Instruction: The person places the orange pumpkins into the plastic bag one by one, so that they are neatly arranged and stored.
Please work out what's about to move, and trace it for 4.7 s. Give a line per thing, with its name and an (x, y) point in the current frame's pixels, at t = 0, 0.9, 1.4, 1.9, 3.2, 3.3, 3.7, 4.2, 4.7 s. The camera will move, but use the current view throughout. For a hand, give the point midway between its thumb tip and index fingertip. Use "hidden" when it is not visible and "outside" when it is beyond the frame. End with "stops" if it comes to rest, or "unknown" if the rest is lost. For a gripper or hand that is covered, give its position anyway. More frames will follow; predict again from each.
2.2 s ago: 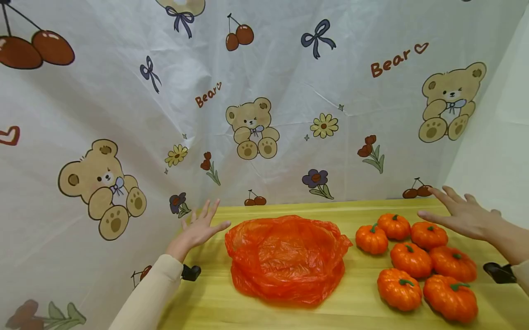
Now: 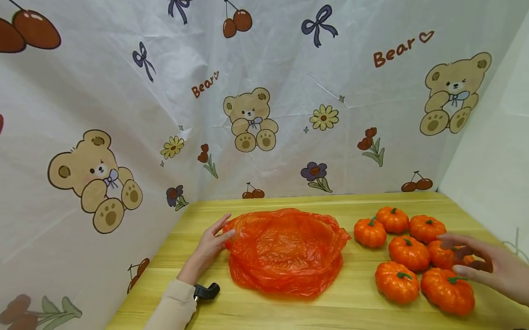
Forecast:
small orange pumpkin: (448, 291) (448, 291) (447, 290) hidden (381, 231) (374, 230) (354, 226) (330, 223) (307, 222)
right hand: (452, 253) (451, 280) (451, 286) unknown

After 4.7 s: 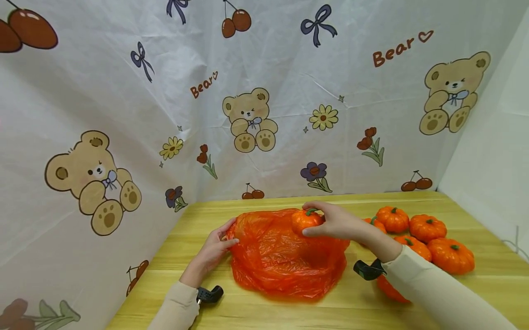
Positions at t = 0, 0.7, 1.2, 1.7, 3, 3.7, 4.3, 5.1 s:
small orange pumpkin: (308, 222) (280, 218) (267, 219) (263, 220) (258, 221) stops
right hand: (306, 221) (277, 219) (267, 221) (264, 221) (260, 221) (262, 220) (269, 215) (294, 221)

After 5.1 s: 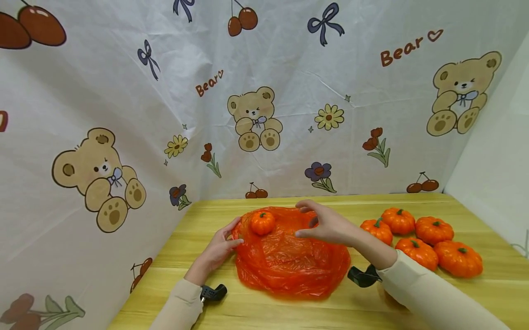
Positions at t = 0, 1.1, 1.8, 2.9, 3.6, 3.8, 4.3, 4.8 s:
small orange pumpkin: (405, 284) (405, 284) (405, 284) (405, 287) (398, 268) (395, 261) (377, 247) (354, 233)
right hand: (299, 222) (362, 235) (393, 256) (407, 290) (397, 266) (394, 259) (375, 243) (351, 230)

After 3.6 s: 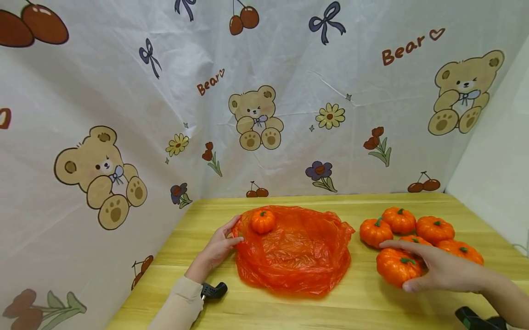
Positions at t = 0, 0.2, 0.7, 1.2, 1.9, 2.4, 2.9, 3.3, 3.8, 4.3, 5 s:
small orange pumpkin: (399, 267) (396, 259) (378, 245) (355, 231) (323, 221) (300, 214) (290, 212) (285, 214) (285, 218) stops
right hand: (398, 265) (395, 258) (375, 242) (352, 229) (321, 221) (299, 214) (291, 213) (286, 215) (288, 217) stops

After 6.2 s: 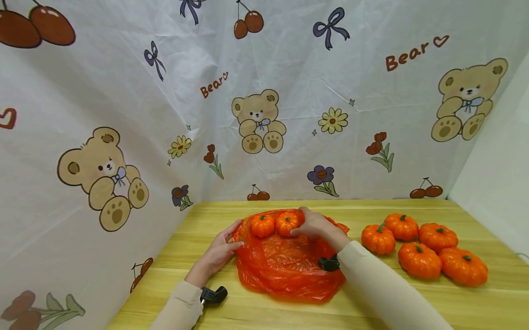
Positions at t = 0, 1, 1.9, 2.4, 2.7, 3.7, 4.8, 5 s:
small orange pumpkin: (464, 267) (464, 267) (464, 267) (464, 267) (464, 267) (463, 264) (461, 253) (449, 243)
right hand: (299, 221) (318, 219) (360, 228) (394, 233) (427, 236) (462, 253) (459, 240) (448, 236)

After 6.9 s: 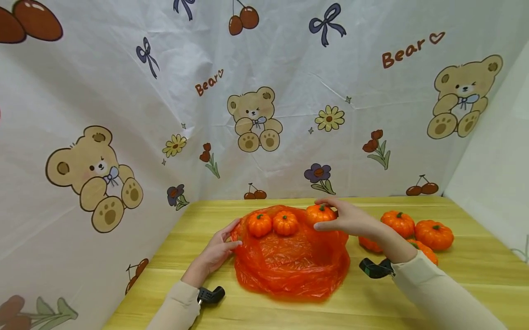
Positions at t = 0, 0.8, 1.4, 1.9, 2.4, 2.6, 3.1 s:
small orange pumpkin: (321, 215) (304, 225) (306, 228) (307, 229) stops
right hand: (318, 215) (302, 225) (307, 228) (309, 229) (311, 231) (311, 231) (315, 227)

